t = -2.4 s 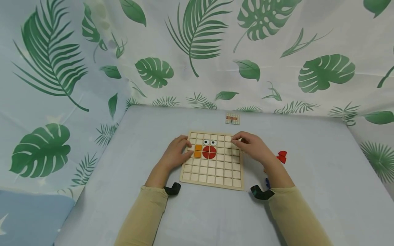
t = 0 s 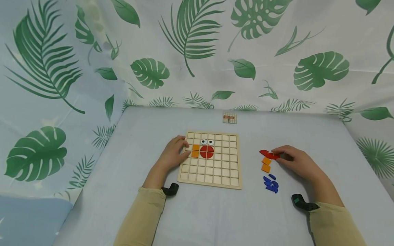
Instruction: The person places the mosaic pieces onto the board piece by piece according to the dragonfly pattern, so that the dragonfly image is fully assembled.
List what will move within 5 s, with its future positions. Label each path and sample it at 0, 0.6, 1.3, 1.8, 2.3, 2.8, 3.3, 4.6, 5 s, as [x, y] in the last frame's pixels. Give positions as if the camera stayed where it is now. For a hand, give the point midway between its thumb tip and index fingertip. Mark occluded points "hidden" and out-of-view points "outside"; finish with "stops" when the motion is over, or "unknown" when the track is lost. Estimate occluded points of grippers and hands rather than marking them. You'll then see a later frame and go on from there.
red quarter-circle mosaic piece: [276, 156] [276, 157] [275, 152] [242, 140] [208, 142] [193, 145] [189, 146] stops
right hand: [279, 155] [279, 156] [278, 151] [247, 140] [214, 142] [198, 145] [194, 147] stops

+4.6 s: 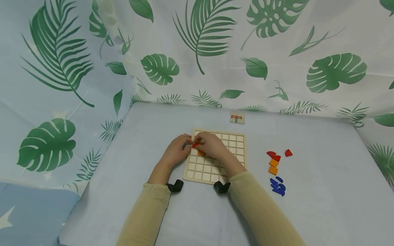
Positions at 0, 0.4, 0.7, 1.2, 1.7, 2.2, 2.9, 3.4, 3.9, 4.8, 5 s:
red quarter-circle mosaic piece: [289, 153] [289, 153] [289, 153] [289, 153] [289, 153] [288, 152] [288, 153] [288, 152] [283, 147] [214, 144] [208, 145]
right hand: [202, 144] [202, 144] [204, 141] [235, 130] [291, 139] [293, 151] [294, 152] [295, 151] [289, 147] [221, 144] [214, 144]

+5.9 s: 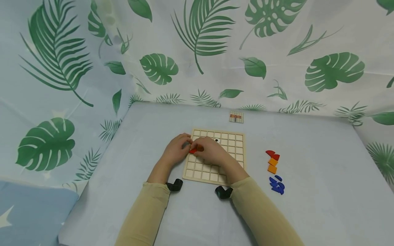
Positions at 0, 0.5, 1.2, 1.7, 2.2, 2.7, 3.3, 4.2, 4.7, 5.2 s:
right hand: [199, 151] [203, 147] [224, 144] [231, 141] [269, 142] [284, 152] [283, 157] [279, 162] [279, 161] [280, 158]

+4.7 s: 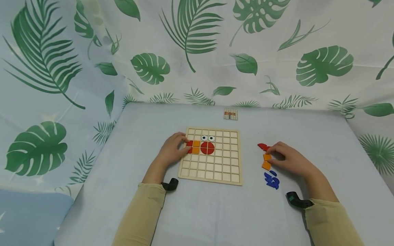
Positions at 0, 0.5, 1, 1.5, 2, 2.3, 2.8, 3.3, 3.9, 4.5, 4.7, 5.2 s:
orange square mosaic piece: [267, 157] [268, 154] [264, 147] [244, 140] [226, 140] [220, 143] [219, 146] stops
right hand: [273, 157] [274, 154] [270, 148] [251, 141] [233, 140] [226, 143] [225, 146] [225, 145] [224, 146] [246, 137] [264, 140] [276, 148]

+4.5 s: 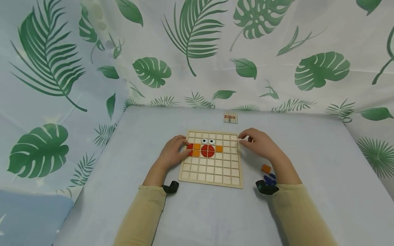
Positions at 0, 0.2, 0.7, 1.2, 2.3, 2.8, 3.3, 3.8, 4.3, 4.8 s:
red quarter-circle mosaic piece: [267, 152] [267, 152] [267, 152] [268, 153] [269, 156] [270, 152] [258, 146] [235, 143] [227, 147] [226, 148]
right hand: [246, 140] [264, 143] [276, 151] [274, 154] [273, 156] [274, 154] [262, 148] [240, 145] [231, 149] [231, 150]

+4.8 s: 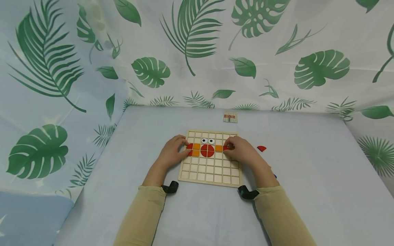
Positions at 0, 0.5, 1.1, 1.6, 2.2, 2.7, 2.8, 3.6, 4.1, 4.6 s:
orange square mosaic piece: [266, 168] [266, 168] [266, 168] [266, 168] [266, 168] [266, 167] [268, 165] [268, 163] [268, 161] [258, 150]
right hand: [230, 149] [230, 149] [241, 141] [266, 147] [273, 163] [272, 165] [272, 164] [273, 164] [273, 162] [263, 151]

